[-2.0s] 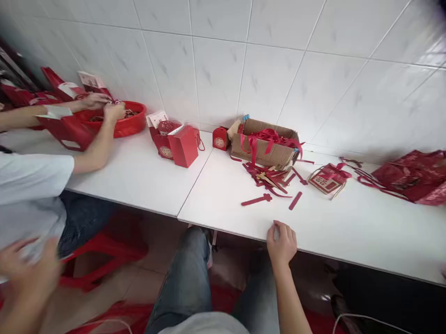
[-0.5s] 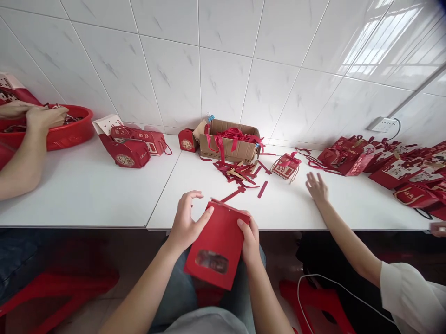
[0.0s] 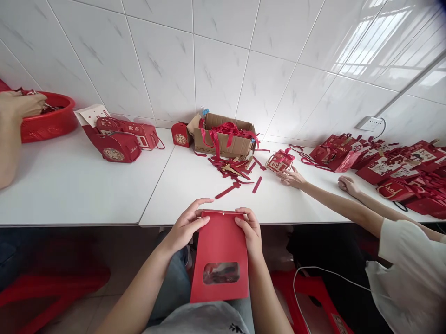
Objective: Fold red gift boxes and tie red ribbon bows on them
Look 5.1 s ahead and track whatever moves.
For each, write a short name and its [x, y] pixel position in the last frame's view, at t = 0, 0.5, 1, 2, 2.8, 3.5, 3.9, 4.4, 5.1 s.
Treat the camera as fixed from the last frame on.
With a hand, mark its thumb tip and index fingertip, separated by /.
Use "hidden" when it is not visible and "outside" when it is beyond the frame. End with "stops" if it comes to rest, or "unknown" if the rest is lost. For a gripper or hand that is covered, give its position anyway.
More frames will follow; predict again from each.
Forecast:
red gift box with clear window: [221, 256] [210, 255] [207, 237] [197, 152] [218, 142] [224, 135] stops
red strip with gold fastener: hidden hidden hidden [247, 150] [209, 160] [222, 152] [221, 153] hidden hidden
left hand: [210, 217]/[215, 202] [207, 218]/[209, 223] [209, 207]/[200, 214] [198, 120]/[188, 126] [216, 143]/[215, 140] [220, 151]/[227, 148] [219, 149]/[228, 145] [220, 154]/[226, 158] [220, 150]/[228, 146]
right hand: [237, 218]/[238, 210] [228, 219]/[230, 221] [226, 203]/[225, 195] [251, 155]/[250, 153] [236, 151]/[231, 157] [236, 148]/[227, 146] [235, 143]/[227, 147] [238, 147]/[230, 158] [233, 147]/[231, 146]

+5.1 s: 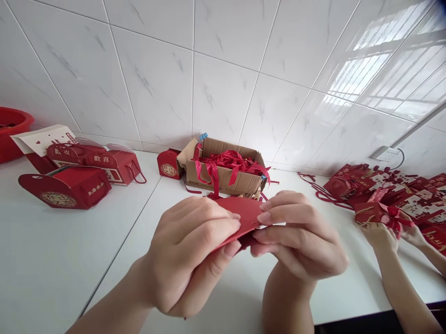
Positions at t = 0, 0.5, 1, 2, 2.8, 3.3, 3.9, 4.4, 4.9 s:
red gift box with clear window: [238, 214] [236, 222] [221, 231] [226, 216] [221, 213] [264, 208] [293, 204] stops
left hand: [230, 242]/[249, 238] [235, 272]/[253, 276] [228, 216]/[234, 209] [224, 192]/[228, 190] [223, 188]/[228, 187] [209, 183]/[212, 163] [221, 191]/[222, 172] [225, 191]/[224, 176] [220, 187]/[219, 182]
right hand: [258, 245]/[254, 240] [268, 269]/[275, 254] [232, 221]/[239, 222] [229, 195]/[229, 195] [226, 189]/[236, 200] unknown

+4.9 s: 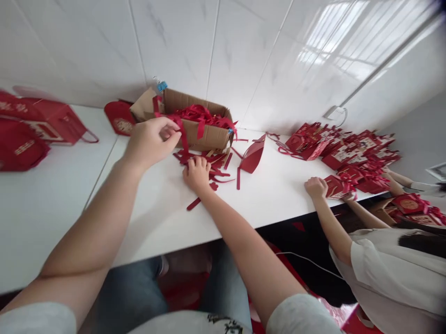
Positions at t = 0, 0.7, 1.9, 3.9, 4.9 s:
rounded red gift box with gold emblem: [19, 147] [19, 147] [71, 161] [173, 178] [172, 176]
red satin ribbon: hidden hidden hidden [247, 176] [195, 195]
left hand: [180, 137]/[179, 134] [173, 176]/[174, 170] [72, 157]/[5, 122] [151, 159]/[168, 162] [175, 182]/[177, 165]
right hand: [187, 168]/[189, 163] [189, 169]/[189, 166] [201, 164]/[197, 161] [265, 141]/[259, 137] [184, 171]/[193, 169]

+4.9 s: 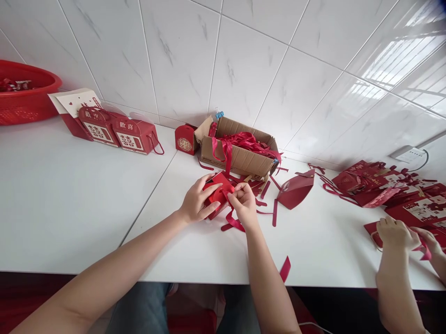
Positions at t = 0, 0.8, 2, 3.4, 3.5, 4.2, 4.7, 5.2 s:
rounded red gift box with gold emblem: [217, 195] [218, 198] [218, 199] [216, 198] [216, 199] [213, 206] stops
red satin ribbon: [235, 221] [232, 220] [233, 221] [229, 219] [229, 220] [224, 210] [226, 219] [230, 239]
left hand: [219, 202]/[222, 185] [214, 198]/[226, 190] [217, 196]/[225, 190] [217, 195]/[219, 195] [215, 193]/[218, 193] [194, 175]/[193, 177] [211, 153]/[209, 156] [220, 177]/[217, 168]
right hand: [229, 192]/[237, 192] [231, 193]/[233, 194] [234, 192]/[239, 195] [227, 195]/[230, 196] [230, 192]/[232, 194] [224, 197]/[224, 189] [230, 178]/[223, 178] [265, 166]/[259, 169]

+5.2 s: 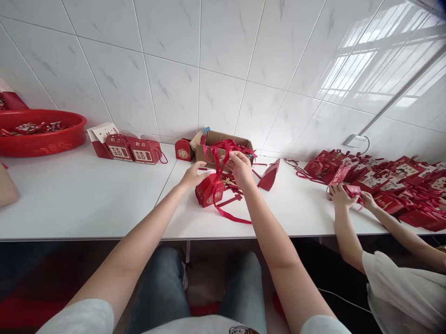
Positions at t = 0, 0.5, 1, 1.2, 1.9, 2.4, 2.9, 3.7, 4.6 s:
rounded red gift box with gold emblem: [209, 191] [212, 199] [212, 202] [211, 203] [211, 204] [212, 203] [212, 204] [220, 207] [220, 207]
red satin ribbon: [217, 197] [226, 210] [225, 211] [225, 212] [225, 212] [225, 212] [224, 209] [228, 210] [200, 191]
left hand: [210, 169]/[208, 164] [205, 180]/[206, 180] [204, 180]/[206, 178] [202, 176]/[206, 179] [210, 179]/[208, 183] [211, 180]/[205, 174] [201, 154]/[196, 147] [215, 202]/[203, 209] [170, 202]/[170, 194]
right hand: [230, 153]/[229, 156] [214, 177]/[215, 181] [211, 183]/[214, 187] [209, 184]/[212, 187] [210, 183]/[213, 186] [211, 183]/[212, 187] [219, 184]/[213, 182] unknown

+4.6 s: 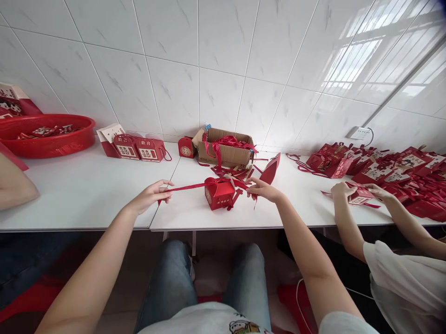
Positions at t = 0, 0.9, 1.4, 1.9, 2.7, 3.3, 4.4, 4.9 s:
red satin ribbon: [202, 185] [211, 176] [215, 161] [217, 161] [226, 154] [225, 156] [231, 161] [223, 164]
left hand: [174, 195]/[174, 188] [189, 134]/[192, 134] [222, 129]/[218, 128] [227, 130]/[222, 129] [237, 131]/[232, 131] [236, 134]/[232, 130] [231, 161]/[229, 148] [233, 141]/[234, 146]
right hand: [245, 189]/[245, 185] [249, 156]/[251, 163] [235, 138]/[233, 142] [240, 133]/[240, 136] [236, 132]/[237, 136] [230, 137]/[229, 144] [233, 144]/[232, 149] [230, 152]/[226, 158]

